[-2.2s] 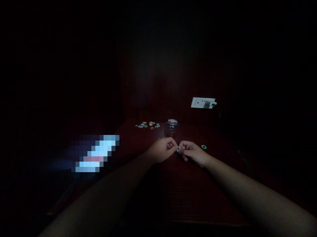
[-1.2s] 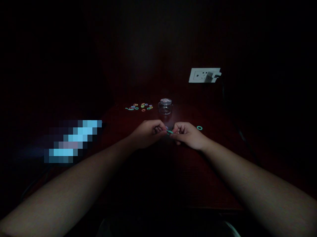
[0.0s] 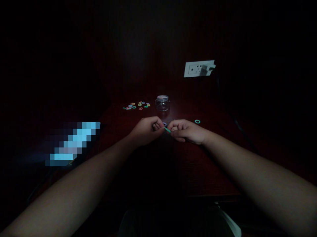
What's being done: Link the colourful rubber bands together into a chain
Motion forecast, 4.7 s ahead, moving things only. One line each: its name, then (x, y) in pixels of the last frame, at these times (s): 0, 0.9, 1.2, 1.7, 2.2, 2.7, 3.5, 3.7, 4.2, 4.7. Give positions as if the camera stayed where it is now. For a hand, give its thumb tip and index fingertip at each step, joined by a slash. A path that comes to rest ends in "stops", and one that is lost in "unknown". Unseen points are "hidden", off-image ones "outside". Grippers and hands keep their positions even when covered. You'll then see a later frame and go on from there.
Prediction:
green rubber band: (167, 130) (162, 125) (163, 127) (163, 128) (163, 130) (163, 129) (164, 126) (164, 125) (164, 125) (164, 127)
right hand: (171, 135)/(169, 133) (166, 130)/(166, 129) (165, 131)/(165, 130) (165, 129)/(167, 129) (163, 128)/(166, 130) (165, 131)/(170, 133) (165, 128)/(167, 130) (163, 130)/(166, 130) (162, 130)/(166, 131) (166, 128)/(167, 129)

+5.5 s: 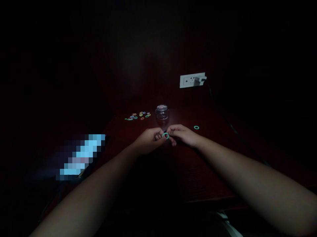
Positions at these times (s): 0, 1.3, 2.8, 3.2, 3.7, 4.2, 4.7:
left hand: (167, 139)/(164, 141) (164, 135)/(163, 138) (162, 135)/(162, 135) stops
right hand: (167, 134)/(169, 137) (169, 139)/(167, 137) (166, 137)/(167, 137) (166, 133)/(167, 137) (167, 140)/(164, 138) (166, 140)/(167, 138) (166, 137)/(168, 137)

